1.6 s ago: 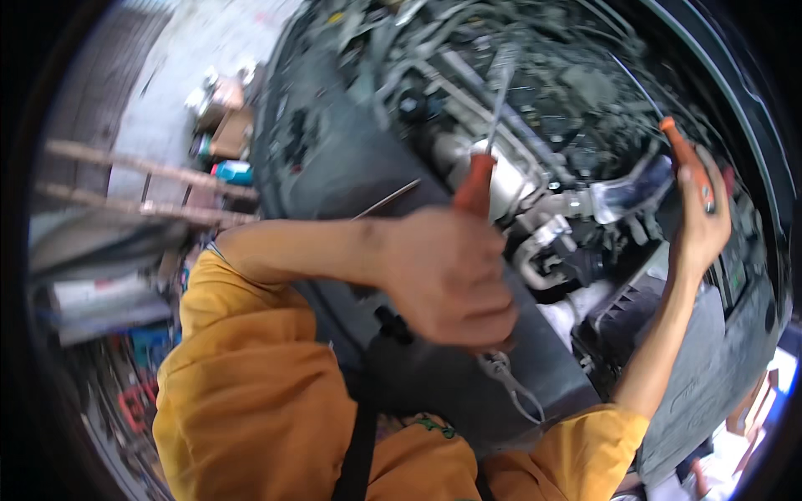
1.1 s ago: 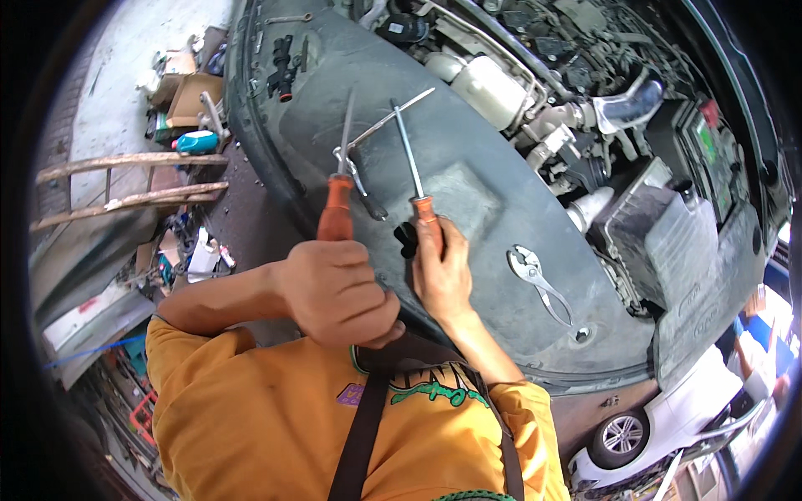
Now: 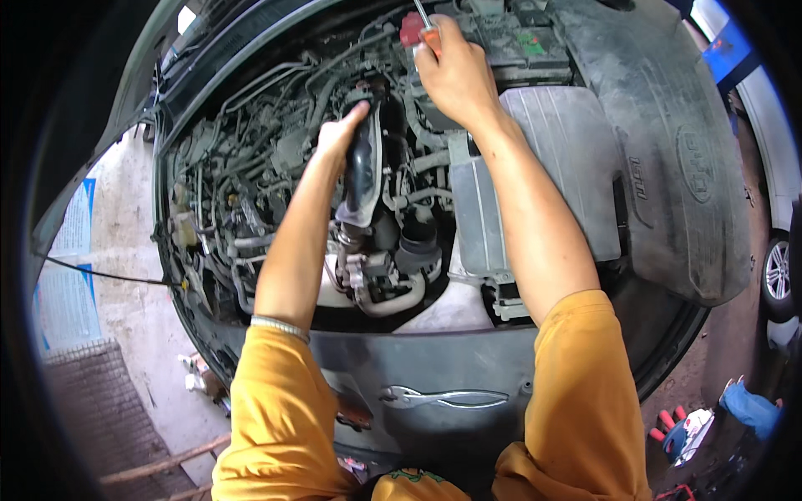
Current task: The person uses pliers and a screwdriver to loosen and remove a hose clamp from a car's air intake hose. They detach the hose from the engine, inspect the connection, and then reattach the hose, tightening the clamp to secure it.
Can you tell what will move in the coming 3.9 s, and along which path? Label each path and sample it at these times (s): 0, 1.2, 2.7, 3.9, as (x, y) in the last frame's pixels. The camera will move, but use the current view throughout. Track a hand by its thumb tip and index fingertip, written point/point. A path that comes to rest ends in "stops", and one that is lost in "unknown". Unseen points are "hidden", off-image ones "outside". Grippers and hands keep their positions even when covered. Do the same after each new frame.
large orange-handled screwdriver: (430, 35) (334, 112) (338, 111) hidden
black air intake pipe: (363, 163) (359, 198) (364, 207) (373, 182)
left hand: (366, 108)/(363, 126) (354, 124)/(352, 113) (376, 116)/(378, 127) (392, 114)/(348, 108)
right hand: (421, 49)/(432, 29) (365, 142)/(364, 122) (364, 142)/(367, 117) (386, 154)/(401, 124)

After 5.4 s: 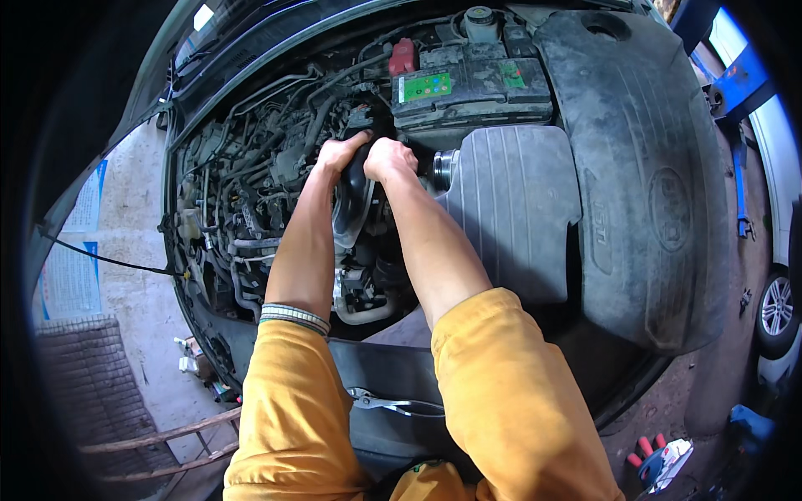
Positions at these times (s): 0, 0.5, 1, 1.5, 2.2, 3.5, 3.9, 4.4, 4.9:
left hand: (370, 136)/(357, 153) (371, 138)/(358, 154) (363, 138)/(357, 158) (364, 139)/(351, 158) (372, 137)/(360, 155) (365, 132)/(358, 151) (363, 134)/(355, 152) (370, 128)/(363, 148) (378, 149)/(346, 117)
right hand: (377, 167)/(381, 159) (373, 162)/(380, 156) (373, 169)/(377, 168) (381, 172)/(385, 162) (392, 160)/(393, 156) (363, 93)/(363, 77) (373, 81)/(375, 69) (366, 85)/(370, 72) (363, 93)/(362, 75)

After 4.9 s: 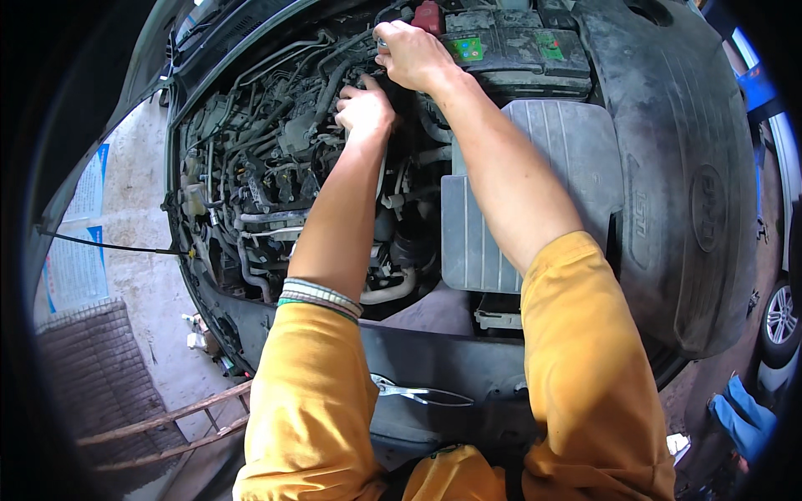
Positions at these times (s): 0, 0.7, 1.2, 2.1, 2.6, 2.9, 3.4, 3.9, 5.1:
large orange-handled screwdriver: hidden hidden hidden hidden hidden hidden (414, 8) outside outside
black air intake pipe: (382, 157) (371, 161) (381, 159) (358, 157) (368, 163) (365, 166) (357, 165) (357, 150) (236, 211)
left hand: (395, 117)/(360, 82) (380, 112)/(359, 92) (390, 117)/(369, 93) (366, 101)/(330, 86) (388, 96)/(355, 79) (394, 104)/(355, 77) (380, 101)/(339, 82) (373, 99)/(329, 77) (212, 162)/(232, 171)
right hand: (380, 56)/(380, 36) (387, 48)/(392, 30) (382, 51)/(384, 36) (398, 22)/(414, 8) (403, 13)/(418, 5) (390, 16)/(403, 8) (396, 1)/outside outside/(488, 0) outside

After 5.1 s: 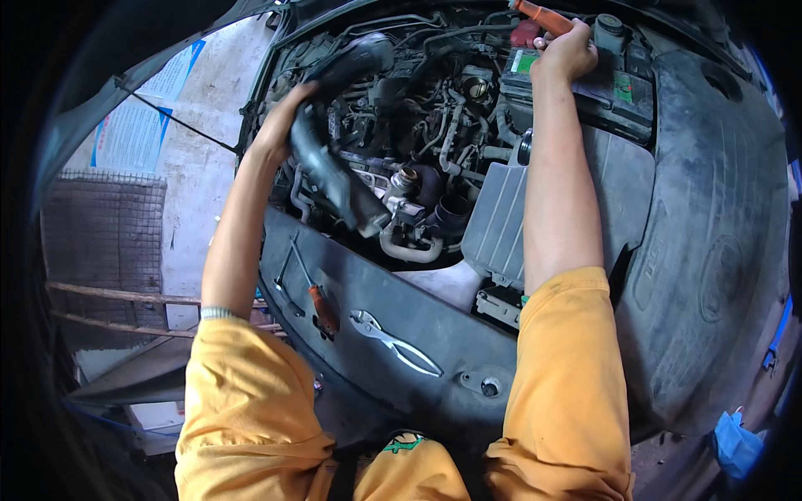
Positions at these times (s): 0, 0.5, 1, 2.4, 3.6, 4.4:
large orange-handled screwdriver: (533, 13) (500, 117) (401, 308) (426, 293) (358, 264) (290, 327)
black air intake pipe: (313, 132) (279, 227) (264, 231) (227, 332) (224, 337) (198, 400)
left hand: (311, 84)/(323, 100) (242, 226)/(282, 215) (247, 247)/(265, 233) (227, 333)/(231, 317) (220, 339)/(219, 331) (199, 407)/(192, 396)
right hand: (576, 23)/(565, 25) (574, 164)/(549, 150) (449, 331)/(460, 317) (433, 320)/(461, 303) (371, 290)/(392, 288) (336, 379)/(336, 373)

